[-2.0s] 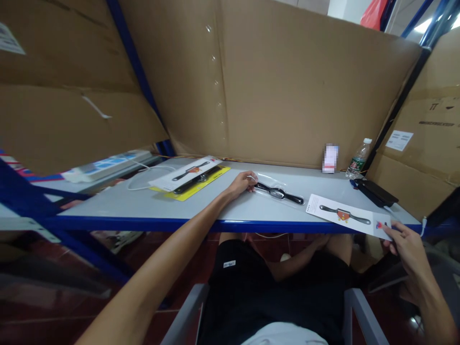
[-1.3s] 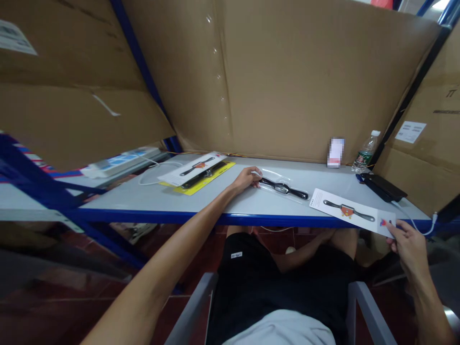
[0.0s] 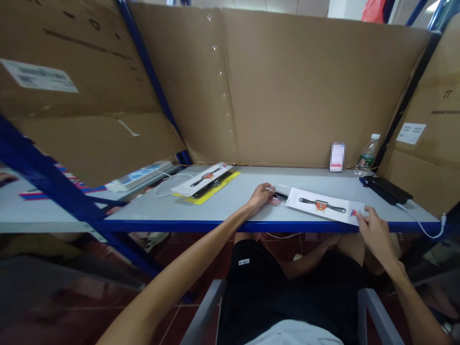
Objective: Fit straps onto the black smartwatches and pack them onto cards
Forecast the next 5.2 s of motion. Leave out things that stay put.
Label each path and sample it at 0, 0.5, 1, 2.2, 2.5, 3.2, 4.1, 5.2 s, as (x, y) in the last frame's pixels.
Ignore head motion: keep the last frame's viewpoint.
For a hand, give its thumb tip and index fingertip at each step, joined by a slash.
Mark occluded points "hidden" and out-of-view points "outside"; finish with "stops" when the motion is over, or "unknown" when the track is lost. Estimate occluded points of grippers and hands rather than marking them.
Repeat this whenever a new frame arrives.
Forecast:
yellow and white backing card: (325, 206) (316, 201) (304, 199) (304, 198) (297, 194) (255, 196) (230, 190) (230, 190)
black watch-shaped tool: (280, 196) (277, 195) hidden hidden hidden (258, 193) (230, 187) (230, 187)
clear plastic blister cover: (282, 191) (278, 189) hidden hidden hidden (258, 194) (230, 188) (230, 188)
yellow and white backing card: (204, 178) (204, 178) (204, 178) (204, 178) (204, 178) (204, 178) (213, 165) (298, 195)
left hand: (279, 192)/(276, 190) (268, 191)/(271, 194) (270, 191)/(273, 197) (273, 196)/(274, 197) (268, 193)/(265, 194) (264, 199)/(270, 194) (216, 177)/(205, 170) (295, 199)/(291, 184)
right hand: (357, 212)/(360, 209) (345, 205)/(350, 209) (329, 205)/(338, 208) (329, 204)/(337, 208) (325, 197)/(336, 202) (313, 203)/(310, 191) (311, 203)/(309, 204) (324, 192)/(321, 189)

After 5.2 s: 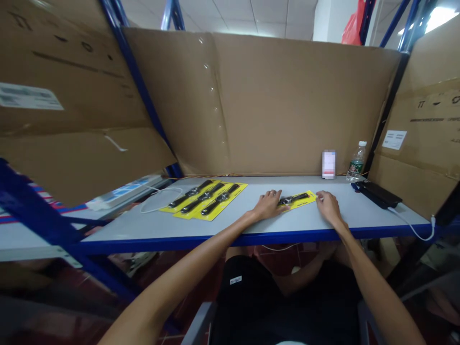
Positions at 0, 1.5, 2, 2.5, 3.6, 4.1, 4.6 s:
yellow and white backing card: (291, 202) (278, 196) (291, 199) (286, 199) (319, 198) (333, 200) (356, 185)
black watch-shaped tool: (287, 200) (276, 194) (289, 197) (285, 196) (286, 200) (283, 201) (282, 202)
clear plastic blister cover: (287, 201) (277, 195) (290, 198) (285, 197) (286, 198) (283, 198) (285, 192)
left hand: (289, 206)/(284, 192) (287, 200)/(281, 191) (295, 206)/(290, 197) (295, 206)/(289, 197) (296, 210)/(291, 198) (296, 211)/(291, 200) (293, 203)/(288, 193)
right hand: (317, 198)/(314, 195) (298, 188)/(300, 185) (311, 196)/(315, 191) (312, 196)/(312, 193) (348, 192)/(350, 193) (351, 195)/(358, 200) (383, 183)/(388, 189)

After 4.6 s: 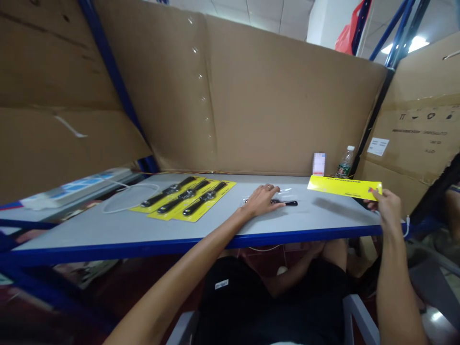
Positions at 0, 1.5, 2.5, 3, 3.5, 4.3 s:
yellow and white backing card: (345, 188) (338, 199) stops
black watch-shaped tool: (273, 202) (274, 203) (275, 200) (274, 185) stops
clear plastic blister cover: (277, 193) (259, 179) stops
left hand: (284, 204)/(280, 193) (272, 206)/(270, 202) (273, 207)/(272, 205) (274, 187)/(274, 186) (276, 188)/(276, 191) (275, 187)/(275, 193)
right hand: (370, 187)/(373, 193) (316, 197)/(314, 196) (273, 204)/(281, 211) (276, 187)/(278, 190) (278, 187)/(279, 190) (283, 189)/(276, 190)

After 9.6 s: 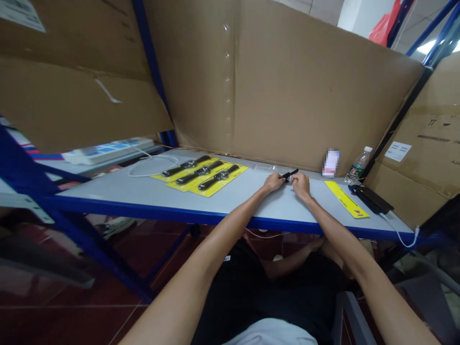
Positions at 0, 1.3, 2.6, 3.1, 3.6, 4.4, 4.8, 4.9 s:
black watch-shaped tool: (286, 176) (285, 175) (286, 176) (286, 177) (285, 177) (279, 171) stops
left hand: (284, 180)/(284, 185) (284, 180)/(283, 185) (286, 179)/(282, 186) (287, 181)/(283, 186) (286, 179)/(283, 184) (282, 172)/(278, 176) (280, 173)/(278, 177) (276, 174)/(275, 178)
right hand: (296, 181)/(288, 181) (297, 179)/(289, 172) (292, 175)/(290, 179) (291, 183)/(289, 181) (291, 180)/(290, 182) (294, 184)/(293, 187) (302, 175)/(299, 179) (304, 175)/(301, 178)

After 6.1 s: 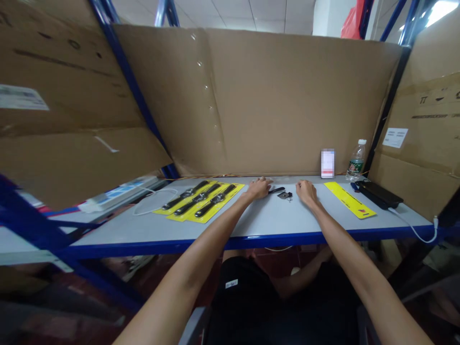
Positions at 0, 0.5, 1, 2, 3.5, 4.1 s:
yellow and white backing card: (218, 202) (218, 202) (218, 202) (228, 204) (228, 202) (263, 192)
black watch-shaped tool: (218, 199) (218, 199) (218, 199) (226, 202) (227, 200) (263, 189)
clear plastic blister cover: (218, 200) (218, 200) (218, 200) (227, 203) (228, 201) (263, 190)
black watch-shaped tool: (268, 193) (268, 193) (262, 195) (254, 192) (254, 192) hidden
small dark metal plate: (285, 196) (285, 196) (283, 196) (293, 192) stops
left hand: (270, 186)/(272, 182) (274, 182)/(275, 179) (254, 198)/(256, 195) (229, 208)/(220, 205) (233, 201)/(223, 200) (269, 191)/(261, 189)
right hand: (298, 184)/(297, 187) (293, 187)/(292, 189) (280, 199)/(283, 195) (301, 187)/(300, 184) (293, 191)/(293, 193) (298, 188)/(299, 191)

